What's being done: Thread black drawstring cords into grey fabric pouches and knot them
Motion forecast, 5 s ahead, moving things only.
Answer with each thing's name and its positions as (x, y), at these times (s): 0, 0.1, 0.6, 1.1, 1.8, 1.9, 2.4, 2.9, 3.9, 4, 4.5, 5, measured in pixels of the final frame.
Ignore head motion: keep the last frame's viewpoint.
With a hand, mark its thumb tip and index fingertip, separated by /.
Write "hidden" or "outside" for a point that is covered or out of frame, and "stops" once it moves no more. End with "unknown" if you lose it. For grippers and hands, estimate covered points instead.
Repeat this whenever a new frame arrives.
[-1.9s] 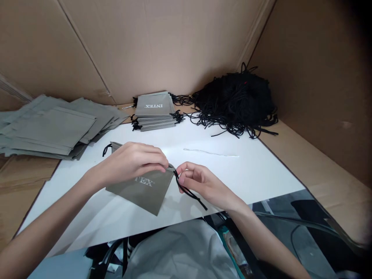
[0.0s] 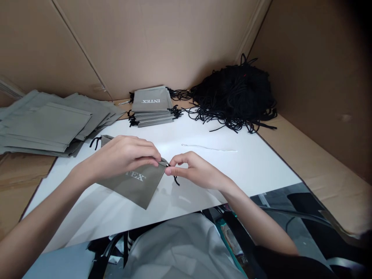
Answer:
grey INTEX fabric pouch: (135, 179) (133, 178) (122, 173) (120, 171) (121, 170) (124, 172) (166, 191) (173, 209) (186, 197) (191, 194) (202, 193) (199, 191)
black drawstring cord: (171, 170) (172, 172) (166, 164) (166, 157) (169, 157) (164, 159) (200, 166) (130, 186) (139, 194) (139, 194) (154, 180) (149, 175)
left hand: (157, 162)/(157, 165) (156, 160)/(154, 165) (145, 155)/(145, 159) (139, 152)/(139, 154) (139, 151)/(140, 152) (144, 154)/(145, 155) (155, 172)/(151, 173) unknown
right hand: (163, 169)/(169, 179) (164, 170)/(168, 181) (173, 175)/(175, 180) (182, 161)/(182, 164) (185, 162)/(187, 166) (185, 161)/(187, 159) (186, 159)/(187, 159) (201, 185)/(202, 186) (202, 172)/(229, 163) (204, 172)/(230, 161) (211, 168)/(237, 159) (214, 167)/(233, 166)

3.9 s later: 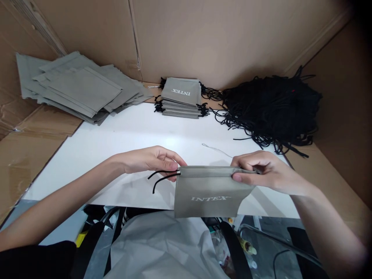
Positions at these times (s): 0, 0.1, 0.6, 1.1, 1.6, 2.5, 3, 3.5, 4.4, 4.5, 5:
grey INTEX fabric pouch: (210, 194) (212, 193) (222, 195) (217, 192) (217, 194) (215, 192) (206, 192) (208, 194) (208, 190) (209, 189) (200, 186)
black drawstring cord: (163, 176) (163, 176) (176, 168) (172, 162) (170, 164) (170, 162) (176, 166) (167, 169) (171, 160) (169, 159) (161, 154)
left hand: (182, 169)/(187, 169) (180, 174)/(183, 174) (167, 170)/(164, 179) (161, 162)/(159, 166) (155, 161)/(153, 169) (152, 162)/(148, 169) (173, 164)/(176, 168) (166, 165)/(162, 173) (162, 161)/(161, 170) (158, 158)/(156, 168) (149, 151)/(146, 157)
right hand: (232, 175)/(263, 174) (234, 175)/(265, 173) (241, 174)/(274, 173) (243, 174)/(264, 179) (243, 177)/(253, 181) (239, 174)/(247, 179) (233, 175)/(238, 178) (232, 174)/(238, 177) (234, 171)/(238, 174) (235, 171)/(239, 173) (232, 170)/(234, 175)

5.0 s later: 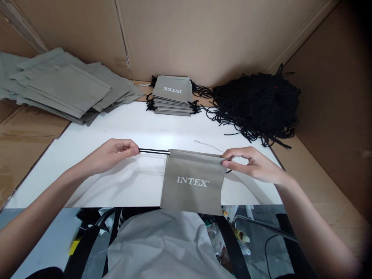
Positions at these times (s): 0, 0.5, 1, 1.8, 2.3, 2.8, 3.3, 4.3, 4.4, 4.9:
grey INTEX fabric pouch: (193, 181) (190, 181) (168, 179) (155, 158) (152, 160) (152, 159) (146, 169) (142, 162) (144, 165) (142, 161)
black drawstring cord: (154, 152) (151, 151) (163, 154) (189, 160) (185, 164) (189, 165) (187, 161) (182, 159) (181, 160) (182, 152)
left hand: (141, 150)/(139, 156) (136, 149)/(134, 156) (185, 160)/(185, 152) (174, 149)/(172, 153) (169, 146)/(168, 154) (172, 149)/(165, 151) (164, 156)/(162, 157) (159, 152)/(155, 148) (162, 155)/(159, 154) (159, 149)/(155, 146)
right hand: (222, 164)/(224, 168) (220, 164)/(221, 168) (200, 161)/(199, 162) (188, 166)/(187, 159) (187, 161)/(180, 172) (193, 164)/(193, 179) (192, 164)/(191, 171) (193, 167)/(190, 161) (193, 160)/(190, 149) (188, 158)/(185, 163)

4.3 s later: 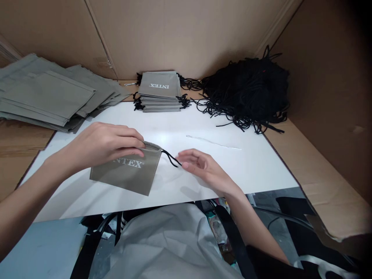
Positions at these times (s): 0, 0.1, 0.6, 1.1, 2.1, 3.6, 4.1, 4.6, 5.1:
grey INTEX fabric pouch: (127, 166) (129, 168) (126, 164) (120, 164) (158, 186) (147, 174) (138, 173) (126, 164) (123, 164)
black drawstring cord: (171, 157) (168, 158) (168, 150) (170, 149) (200, 173) (175, 145) (172, 154) (170, 151) (170, 150)
left hand: (143, 153)/(140, 149) (146, 156)/(145, 155) (143, 150)/(141, 147) (136, 148)/(134, 145) (121, 167)/(121, 173) (166, 143)/(165, 146) (164, 152)/(162, 155) (153, 145)/(151, 147) (148, 145)/(147, 148)
right hand: (182, 164)/(179, 158) (181, 157)/(178, 146) (173, 155)/(173, 161) (187, 152)/(183, 161) (188, 164)/(196, 168) (173, 144)/(177, 158) (175, 156)/(176, 165) (181, 160)/(182, 166) (183, 158)/(185, 165)

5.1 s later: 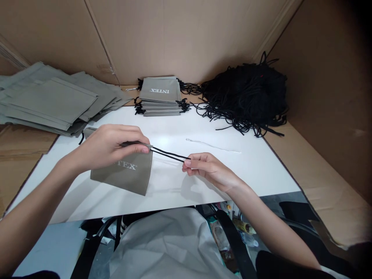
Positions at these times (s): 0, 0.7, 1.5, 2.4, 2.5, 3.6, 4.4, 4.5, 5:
grey INTEX fabric pouch: (123, 168) (130, 167) (120, 166) (116, 163) (116, 163) (113, 165) (136, 185) (132, 184) (109, 204)
black drawstring cord: (169, 154) (166, 156) (162, 152) (163, 150) (164, 150) (157, 148) (158, 138) (158, 140) (149, 149)
left hand: (148, 150)/(147, 152) (156, 150)/(155, 152) (146, 148)/(145, 150) (140, 146)/(140, 147) (141, 146)/(141, 147) (140, 146)/(138, 147) (158, 138)/(161, 125) (157, 138)/(158, 121) (153, 156)/(153, 133)
right hand: (183, 163)/(184, 169) (160, 155)/(163, 159) (173, 162)/(173, 166) (185, 159)/(185, 162) (185, 159)/(186, 164) (170, 157)/(171, 162) (159, 137)/(163, 150) (159, 143)/(162, 152) (151, 167)/(154, 169)

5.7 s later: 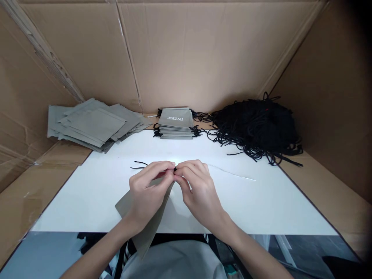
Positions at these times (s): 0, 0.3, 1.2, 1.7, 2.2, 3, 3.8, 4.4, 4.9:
grey INTEX fabric pouch: (145, 213) (147, 212) (138, 214) (143, 213) (152, 223) (144, 230) (143, 224) (143, 220) (144, 217)
black drawstring cord: (175, 169) (173, 170) (169, 179) (170, 177) (173, 177) (175, 200) (178, 211) (179, 208) (180, 202)
left hand: (170, 171)/(176, 170) (175, 170)/(173, 168) (169, 178)/(161, 173) (168, 177)/(158, 178) (170, 175)/(162, 178) (172, 197)/(164, 174) (176, 208)/(184, 190) (176, 205)/(184, 184) (176, 200)/(175, 185)
right hand: (177, 174)/(174, 181) (178, 177)/(175, 181) (176, 184)/(174, 193) (175, 177)/(175, 179) (177, 170)/(176, 173) (177, 196)/(179, 201) (175, 215)/(189, 202) (176, 204)/(200, 197) (175, 199)/(200, 188)

